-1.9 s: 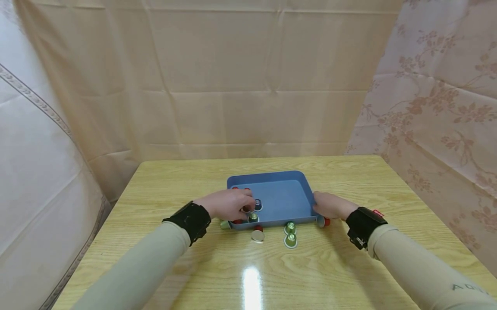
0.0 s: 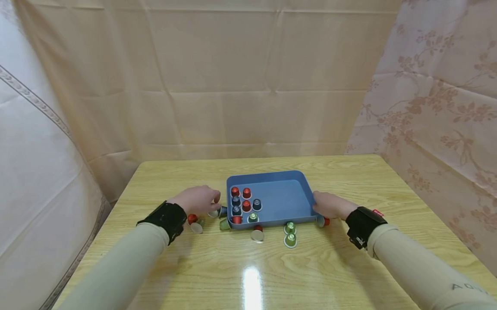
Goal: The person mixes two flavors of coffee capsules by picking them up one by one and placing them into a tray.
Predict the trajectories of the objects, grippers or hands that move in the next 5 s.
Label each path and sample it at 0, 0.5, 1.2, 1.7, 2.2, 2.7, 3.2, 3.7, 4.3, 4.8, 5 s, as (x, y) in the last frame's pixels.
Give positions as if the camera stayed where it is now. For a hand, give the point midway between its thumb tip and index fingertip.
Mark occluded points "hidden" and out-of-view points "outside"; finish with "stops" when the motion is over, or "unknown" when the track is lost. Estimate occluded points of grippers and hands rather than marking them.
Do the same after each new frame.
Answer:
dark blue coffee capsule: (213, 212) (212, 210) (213, 203) (224, 191) (246, 193) (260, 200) (266, 207) (266, 216) stops
left hand: (220, 207) (215, 213) (217, 207) (229, 196) (252, 196) (265, 203) (270, 210) (271, 215) (264, 210) (246, 202) (238, 201)

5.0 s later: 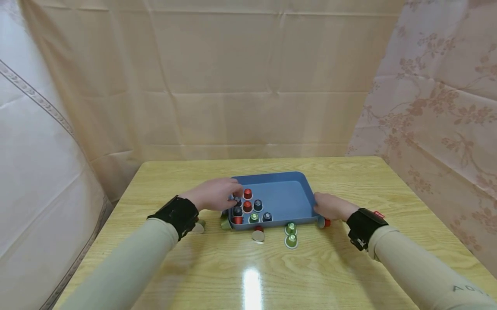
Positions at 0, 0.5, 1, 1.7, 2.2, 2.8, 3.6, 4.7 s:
dark blue coffee capsule: hidden hidden (224, 210) (220, 209) (218, 209) (227, 195) (254, 197) (267, 203)
left hand: (240, 201) (230, 206) (228, 209) (221, 210) (219, 211) (231, 198) (260, 200) (270, 205)

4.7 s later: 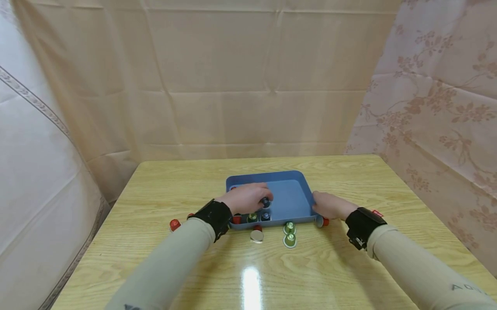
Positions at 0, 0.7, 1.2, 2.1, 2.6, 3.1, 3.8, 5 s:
red coffee capsule: (190, 216) (190, 216) (190, 216) (190, 216) (190, 216) (193, 216) (216, 201) (245, 207)
left hand: (269, 204) (266, 204) (250, 203) (211, 211) (197, 217) (195, 219) (220, 203) (248, 210)

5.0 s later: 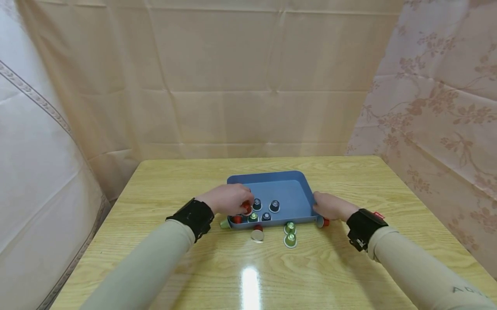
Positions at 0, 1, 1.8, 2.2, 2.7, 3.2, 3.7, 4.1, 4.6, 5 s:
green coffee capsule: (200, 226) (200, 226) (200, 226) (201, 226) (200, 226) (214, 205) (235, 198) (252, 200) (259, 203) (261, 205)
left hand: (249, 209) (241, 204) (214, 214) (209, 223) (206, 224) (215, 209) (239, 200) (256, 203) (264, 206) (265, 206)

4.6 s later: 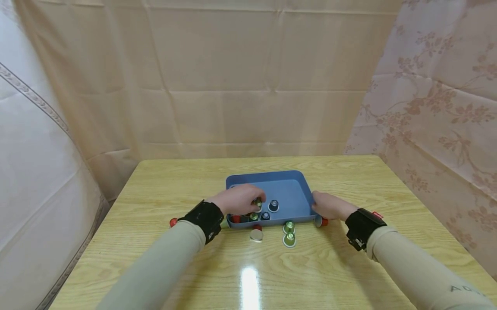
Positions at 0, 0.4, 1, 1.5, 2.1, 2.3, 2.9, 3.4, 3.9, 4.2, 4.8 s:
red coffee capsule: (173, 222) (173, 222) (173, 222) (173, 222) (173, 222) (173, 222) (179, 224) (191, 209) (221, 193) (240, 192) (251, 199)
left hand: (263, 206) (264, 206) (254, 202) (228, 201) (193, 215) (187, 222) (178, 223) (191, 210) (224, 196) (242, 195) (256, 199)

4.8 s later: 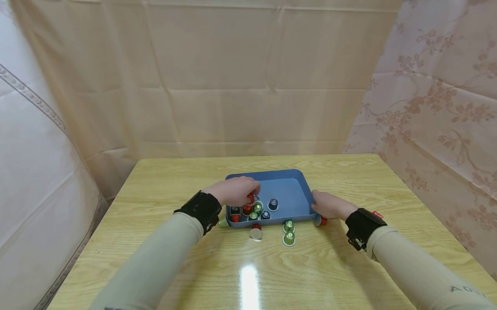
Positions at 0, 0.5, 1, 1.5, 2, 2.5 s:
red coffee capsule: (251, 198) (256, 200) (257, 198) (255, 193) (255, 189) (254, 188)

